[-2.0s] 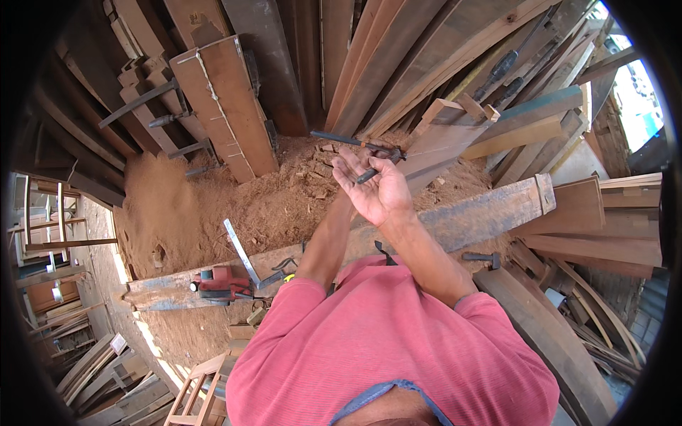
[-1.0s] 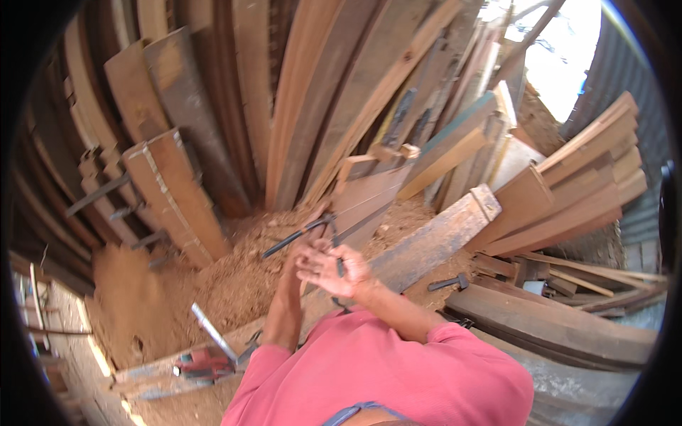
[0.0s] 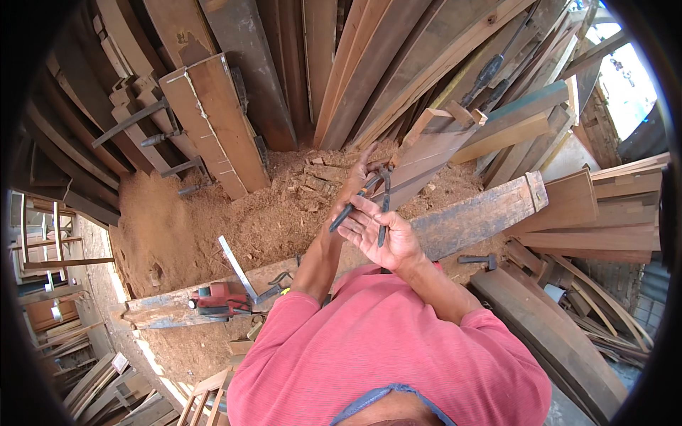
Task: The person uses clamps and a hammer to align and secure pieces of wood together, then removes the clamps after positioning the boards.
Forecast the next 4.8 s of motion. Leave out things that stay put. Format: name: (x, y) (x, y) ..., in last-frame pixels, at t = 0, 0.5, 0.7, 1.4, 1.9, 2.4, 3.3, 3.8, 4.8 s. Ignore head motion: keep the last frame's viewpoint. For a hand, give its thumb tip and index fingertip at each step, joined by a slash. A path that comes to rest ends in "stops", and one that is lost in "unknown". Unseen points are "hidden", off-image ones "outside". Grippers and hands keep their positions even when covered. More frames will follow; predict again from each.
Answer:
black metal pincers: (375, 192) (374, 186) (378, 179) (382, 196) (402, 206) (410, 175) (384, 136) (371, 135) (387, 138)
wooden board panel with two bar clamps: (428, 154) (431, 153) (432, 153) (430, 154) (431, 157) (437, 150) (412, 169) (412, 171) (430, 163)
left hand: (385, 174)/(374, 144) (381, 166)/(378, 151) (385, 172)/(376, 154) (387, 175)/(384, 154) (396, 191)/(411, 171) (396, 184)/(397, 175) (384, 160)/(385, 146) (392, 155)/(392, 155) (423, 157)/(417, 143)
right hand: (380, 217)/(354, 199) (375, 191)/(362, 178) (378, 179)/(368, 168) (378, 211)/(370, 204) (409, 204)/(397, 212) (414, 187)/(408, 186) (390, 136)/(372, 129) (383, 148)/(355, 143) (385, 148)/(371, 148)

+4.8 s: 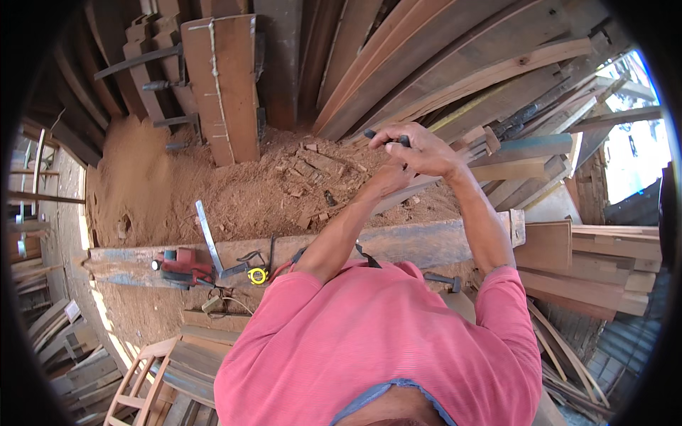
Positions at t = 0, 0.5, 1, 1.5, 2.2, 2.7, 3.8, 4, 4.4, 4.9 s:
black metal pincers: (396, 142) (450, 128) (439, 135) (429, 138) (427, 138) (415, 143) (429, 134) (447, 128) (428, 142) (424, 152)
left hand: (421, 169)/(418, 153) (410, 181)/(402, 170) (416, 184)/(408, 170) (416, 184)/(408, 173) (416, 183)/(408, 172) (416, 184)/(409, 173) (415, 183)/(405, 173) (418, 185)/(410, 177) (407, 181)/(397, 170) (412, 182)/(400, 171)
right hand: (392, 151)/(377, 148) (464, 110)/(452, 97) (443, 123)/(429, 100) (429, 132)/(413, 106) (423, 140)/(403, 114) (411, 152)/(395, 126) (425, 87)/(424, 102) (471, 79)/(461, 90) (434, 107)/(423, 117) (474, 110)/(452, 105)

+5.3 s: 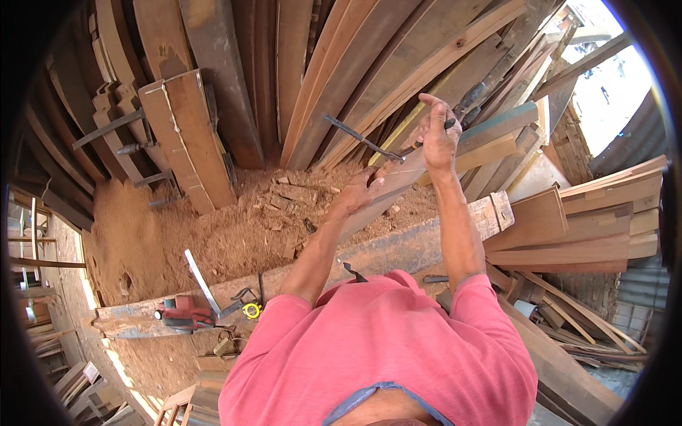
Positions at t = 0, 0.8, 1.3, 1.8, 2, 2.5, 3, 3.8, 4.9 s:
black metal pincers: (392, 152) (357, 156) (329, 173) (318, 182) (354, 168) (398, 143) (374, 142) (481, 177) (446, 252)
wooden board panel with two bar clamps: (396, 181) (386, 184) (389, 187) (380, 193) (387, 193) (393, 183) (388, 187) (389, 192) (410, 174)
left hand: (381, 179)/(376, 168) (375, 164)/(381, 160) (369, 162)/(380, 161) (387, 179)/(392, 172) (376, 171)/(379, 164) (376, 174)/(378, 163) (376, 174)/(380, 161) (369, 178)/(373, 172) (378, 167)/(374, 167)
right hand: (439, 102)/(422, 99) (406, 115)/(389, 111) (393, 116)/(380, 115) (376, 142)/(365, 133) (405, 126)/(389, 121) (435, 115)/(424, 100) (402, 122)/(408, 99) (408, 130)/(406, 113) (396, 233)/(401, 229)

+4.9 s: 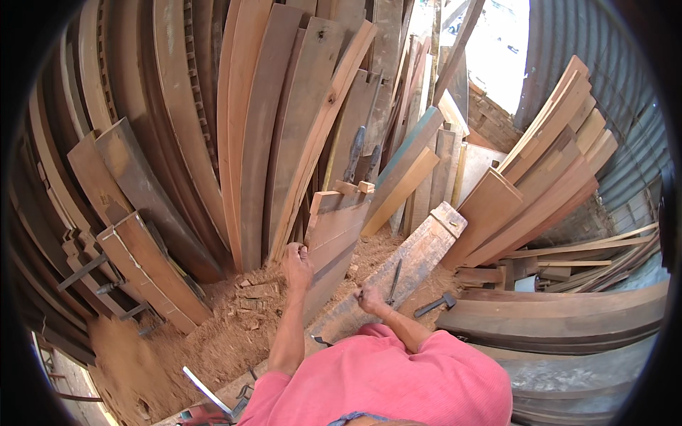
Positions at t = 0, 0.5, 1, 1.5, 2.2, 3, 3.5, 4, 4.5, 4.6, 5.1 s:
black metal pincers: (390, 293) (378, 307) stops
wooden board panel with two bar clamps: (335, 240) (338, 236) (333, 247) (344, 238) (338, 243) (332, 248) (337, 237) (338, 228) (323, 241) (318, 248) (302, 283)
left hand: (304, 247)/(301, 248) (305, 246)/(302, 248) (304, 247)/(300, 246) (322, 233)/(319, 234) (292, 213)/(292, 218) (328, 233)/(313, 213) (330, 229)/(317, 221) (334, 229)/(317, 222) (304, 253)/(293, 247) (297, 269)/(284, 262) (272, 303)/(258, 296)
right hand: (355, 292)/(359, 286) (343, 275)/(348, 265) (315, 207)/(325, 187) (330, 192)/(336, 180) (325, 197)/(332, 183) (313, 203)/(320, 186) (357, 168)/(364, 163) (363, 132)/(362, 137) (350, 146)/(349, 152) (341, 154)/(341, 162) (295, 205)/(301, 202)

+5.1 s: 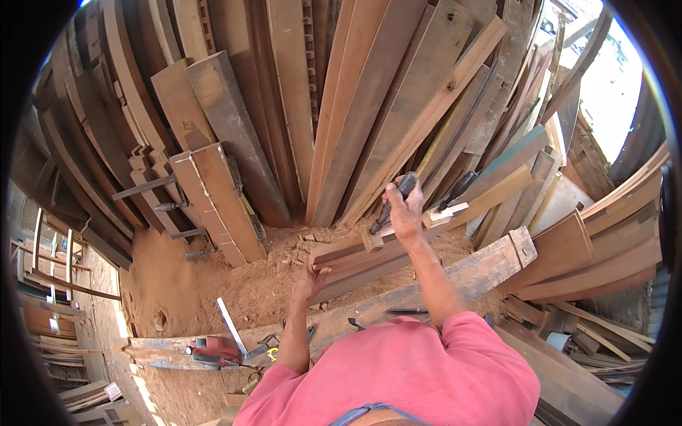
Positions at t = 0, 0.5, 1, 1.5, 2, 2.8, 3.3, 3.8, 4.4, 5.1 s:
wooden board panel with two bar clamps: (371, 261) (389, 264) (390, 274) (391, 273) (392, 262) (405, 258) (399, 262) (395, 262) (410, 252) (375, 259)
left hand: (332, 268)/(321, 257) (354, 267)/(341, 252) (357, 272)/(346, 256) (365, 245)/(361, 246) (340, 238)/(339, 236) (331, 247)/(332, 243) (334, 250)/(334, 247) (333, 250)/(333, 246) (392, 220)/(389, 219) (284, 244)/(288, 241)
right hand: (392, 184)/(399, 184) (435, 191)/(438, 191) (442, 205)/(444, 206) (448, 205)/(450, 205) (421, 199)/(427, 194) (422, 219)/(421, 206) (541, 156)/(543, 158) (515, 161)/(509, 168) (536, 196)/(531, 197) (514, 177)/(513, 187)

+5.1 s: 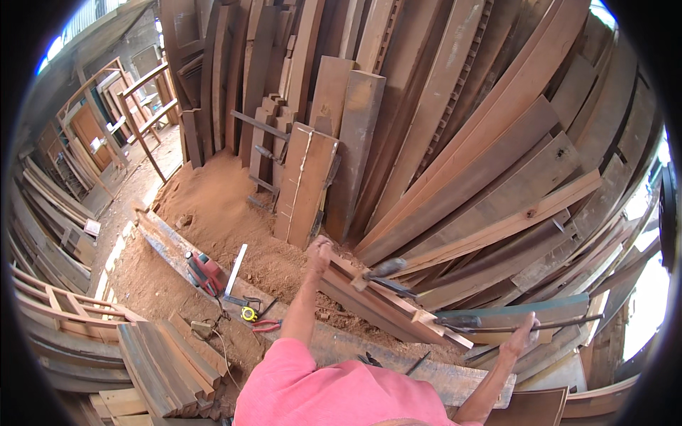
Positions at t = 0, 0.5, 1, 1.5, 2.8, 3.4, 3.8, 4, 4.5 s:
wooden board panel with two bar clamps: (382, 304) (350, 292) (377, 299) (380, 302) (374, 280) (377, 281) (382, 276) stops
left hand: (326, 245)/(330, 245) (297, 225)/(295, 220) (375, 269)/(375, 248) (375, 281)/(374, 266) (356, 259)/(352, 249) (360, 255)/(356, 243) (358, 246)/(353, 233) (357, 244)/(352, 229) (357, 242)/(350, 223)
right hand: (532, 314)/(525, 322) (506, 281)/(502, 290) (529, 308)/(527, 314) (529, 318)/(527, 322) (511, 246)/(522, 242) (494, 267)/(509, 262) (416, 361)/(418, 362) (400, 376)/(402, 378) (405, 370)/(408, 371)

